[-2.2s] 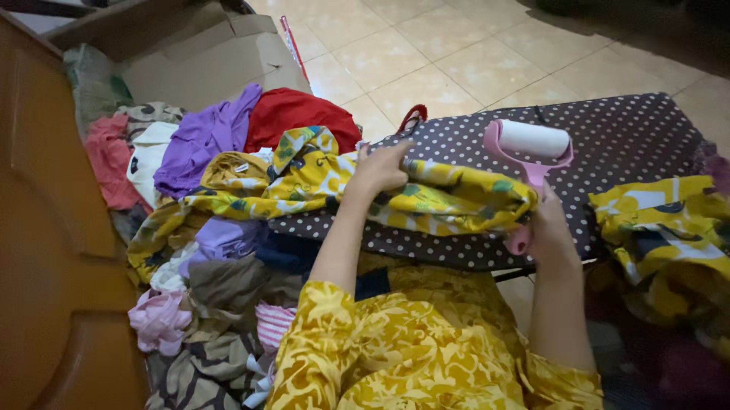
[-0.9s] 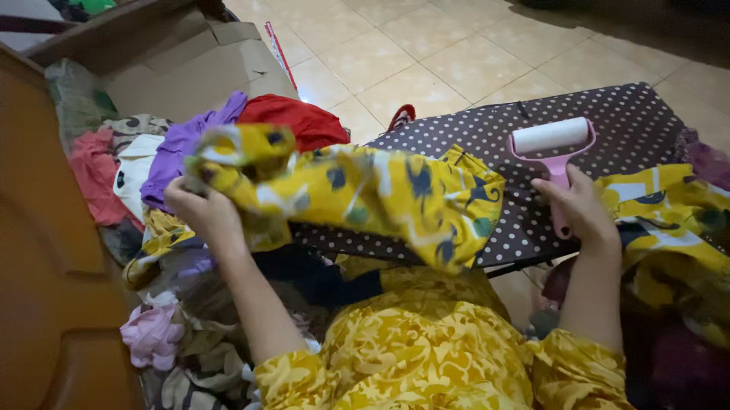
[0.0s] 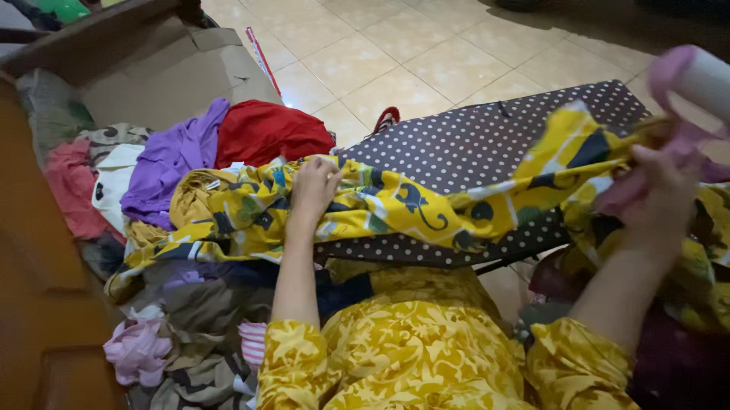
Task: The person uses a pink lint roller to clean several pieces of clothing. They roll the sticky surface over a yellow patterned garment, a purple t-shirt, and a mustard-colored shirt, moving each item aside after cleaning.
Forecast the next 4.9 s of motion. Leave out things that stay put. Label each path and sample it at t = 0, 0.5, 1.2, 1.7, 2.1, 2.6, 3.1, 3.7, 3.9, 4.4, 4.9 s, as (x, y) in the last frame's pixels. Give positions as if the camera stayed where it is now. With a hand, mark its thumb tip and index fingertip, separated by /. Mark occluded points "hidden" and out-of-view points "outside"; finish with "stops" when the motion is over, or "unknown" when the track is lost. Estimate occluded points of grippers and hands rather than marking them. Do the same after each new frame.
pink lint roller: (690, 114) (610, 149) (476, 162) (650, 112) (590, 107) (466, 242) (344, 215) (389, 175) (371, 168) (489, 195) (467, 200)
yellow cat-print pants: (382, 207) (376, 207) (323, 205) (346, 212) (386, 217) (376, 216) (360, 198) (375, 213) (377, 210) (380, 200) (351, 194)
left hand: (340, 176)/(336, 168) (351, 157)/(346, 151) (183, 177)/(190, 182) (151, 189)/(161, 192) (289, 148)/(274, 140) (317, 180)/(319, 173) (304, 186)/(305, 177) (340, 187)/(334, 175) (321, 187)/(314, 178) (365, 214)/(356, 209) (319, 198)/(311, 201)
right hand: (642, 145)/(658, 121) (580, 197)/(584, 180) (497, 206)/(486, 175) (617, 179)/(620, 168) (614, 160)/(631, 150) (509, 253)/(488, 227) (383, 227)/(369, 205) (420, 194)/(414, 170) (398, 193)/(396, 166) (524, 215)/(517, 189) (505, 219)/(495, 196)

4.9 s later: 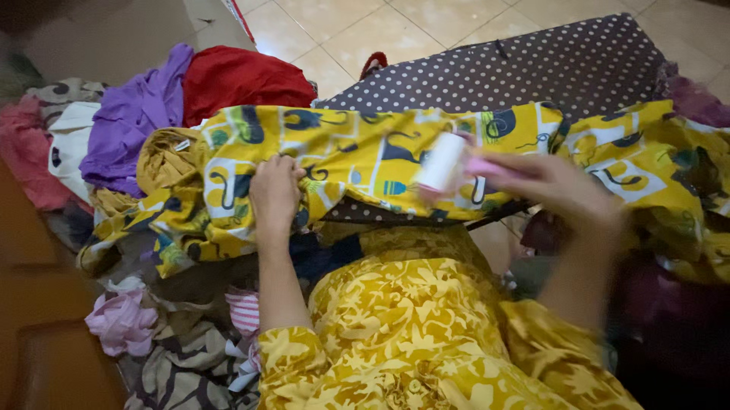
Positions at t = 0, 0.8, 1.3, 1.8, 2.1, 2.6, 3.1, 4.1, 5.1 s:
pink lint roller: (459, 166) (415, 149) (464, 177) (445, 160) (426, 145) (431, 165) (502, 178) (489, 181) (419, 172)
yellow cat-print pants: (336, 162) (327, 164) (310, 164) (320, 164) (319, 165) (313, 171) (311, 159) (312, 161) (307, 165)
left hand: (302, 167)/(294, 171) (274, 177)/(265, 177) (469, 221)/(464, 187) (447, 184)/(436, 163) (426, 166)/(418, 150) (422, 184)/(405, 154) (328, 182)/(322, 168) (314, 183)/(310, 171) (303, 180)/(300, 170)
right hand: (497, 185)/(487, 161) (449, 173)/(442, 155) (487, 144)/(505, 119) (556, 130)/(581, 105) (531, 152)/(562, 109) (460, 207)/(459, 168) (551, 199)/(536, 173) (523, 195)/(509, 175) (448, 178)/(449, 170)

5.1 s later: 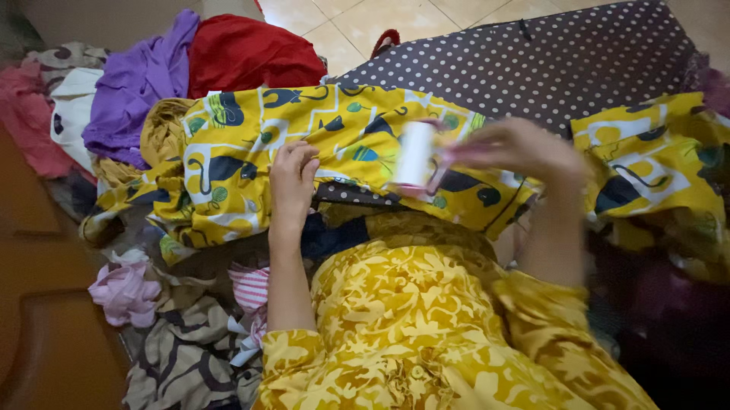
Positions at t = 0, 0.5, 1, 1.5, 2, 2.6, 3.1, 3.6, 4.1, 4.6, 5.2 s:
pink lint roller: (431, 157) (509, 181) (373, 143) (543, 191) (416, 135) (479, 147) (471, 154) (435, 123) (602, 95) (478, 124) (353, 151)
yellow cat-print pants: (319, 146) (317, 146) (315, 141) (328, 147) (327, 150) (338, 160) (318, 162) (314, 172) (431, 136) (416, 148) (419, 134)
left hand: (315, 162)/(313, 151) (316, 161)/(314, 150) (324, 170)/(321, 152) (326, 170)/(326, 152) (396, 209)/(395, 192) (419, 231)/(426, 225) (344, 196)/(337, 186) (227, 170)/(214, 158) (505, 178)/(513, 138) (324, 179)/(320, 151) (280, 219)/(265, 209)
right hand: (461, 164)/(461, 156) (545, 191)/(529, 174) (402, 162)/(388, 143) (586, 212)/(571, 190) (449, 162)/(440, 143) (511, 169)/(506, 149) (509, 171)/(502, 151) (454, 146)/(455, 133) (584, 140)/(592, 159) (498, 158)/(520, 119) (369, 158)/(370, 144)

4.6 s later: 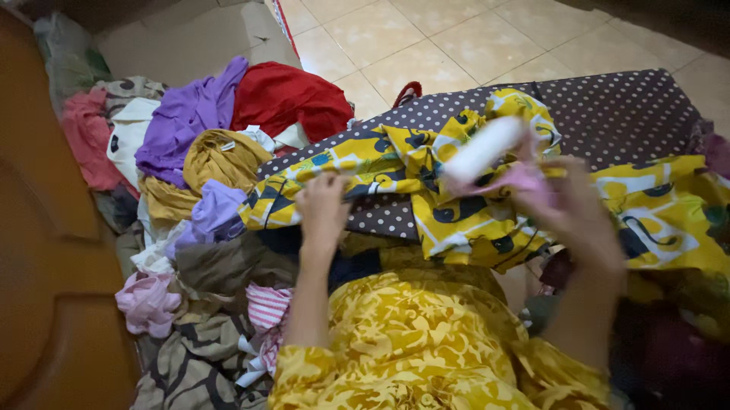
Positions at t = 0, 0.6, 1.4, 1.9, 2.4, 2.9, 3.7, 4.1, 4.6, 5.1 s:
pink lint roller: (502, 165) (380, 181) (395, 185) (331, 155) (423, 194) (422, 198) (440, 206) (336, 160) (464, 212) (608, 172)
yellow cat-print pants: (439, 182) (443, 170) (433, 170) (429, 171) (430, 169) (431, 165) (440, 164) (438, 168) (432, 179) (441, 195)
left hand: (348, 205)/(347, 178) (303, 239)/(290, 229) (271, 253)/(285, 237) (273, 255)/(291, 241) (284, 246)/(302, 229) (315, 235)/(322, 226) (329, 166)/(329, 169) (289, 199)/(284, 195) (285, 222)/(245, 209) (423, 189)/(421, 140)
right hand: (520, 199)/(543, 164) (394, 189)/(395, 176) (412, 194)/(410, 177) (340, 167)/(343, 148) (438, 205)/(438, 186) (439, 209)/(437, 195) (463, 220)/(462, 201) (355, 177)/(351, 156) (491, 222)/(479, 202) (607, 217)/(643, 179)

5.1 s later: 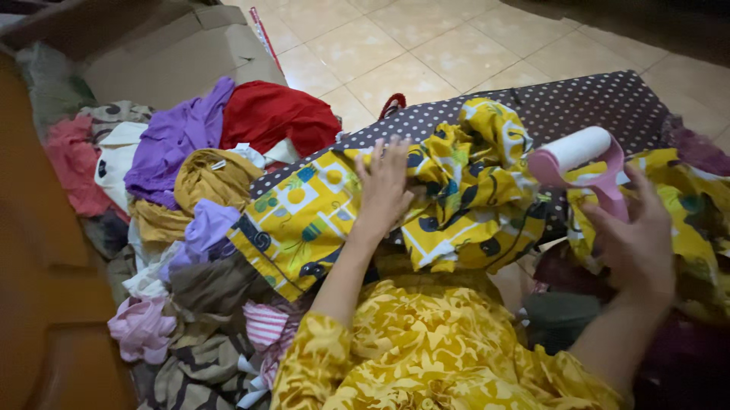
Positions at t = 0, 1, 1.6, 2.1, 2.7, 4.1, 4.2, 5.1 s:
pink lint roller: (585, 166) (524, 162) (400, 194) (374, 173) (531, 182) (493, 141) (525, 137) (538, 146)
yellow cat-print pants: (428, 199) (419, 211) (415, 214) (416, 213) (407, 202) (397, 203) (405, 210) (431, 220)
left hand: (410, 194)/(405, 147) (323, 251)/(328, 266) (321, 245)/(321, 262) (329, 242)/(328, 244) (322, 215)/(311, 199) (311, 198)/(311, 197) (302, 198)/(303, 195) (387, 123)/(384, 131)
right hand: (587, 210)/(619, 170) (544, 196)/(549, 172) (418, 206)/(412, 190) (387, 192)/(383, 173) (555, 215)/(565, 198) (481, 184)/(490, 155) (511, 182)/(525, 160) (521, 186)/(535, 160)

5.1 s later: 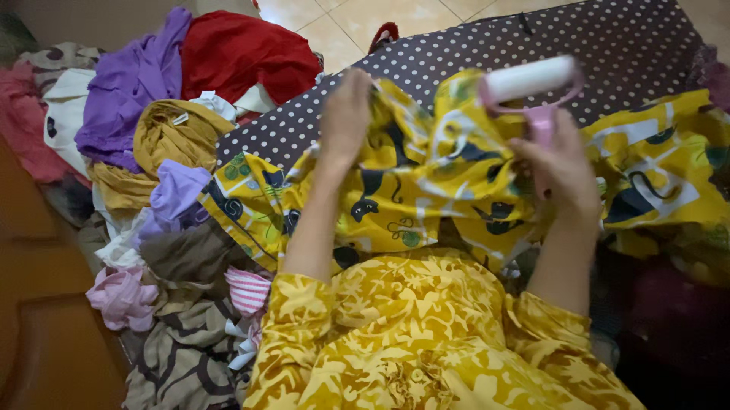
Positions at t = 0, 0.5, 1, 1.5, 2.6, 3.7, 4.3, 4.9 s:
pink lint roller: (534, 98) (606, 102) (432, 134) (450, 150) (473, 160) (365, 94) (464, 153) (470, 163)
yellow cat-print pants: (416, 182) (417, 159) (402, 158) (396, 157) (405, 156) (401, 158) stops
left hand: (367, 73)/(364, 83) (305, 114)/(285, 89) (345, 173)/(316, 147) stops
right hand: (513, 143)/(530, 113) (591, 148)/(616, 139) (444, 146)/(447, 129) (467, 166)/(470, 152) (491, 174)/(492, 157) (378, 112)/(379, 93) (483, 164)/(484, 145) (494, 176)/(485, 159)

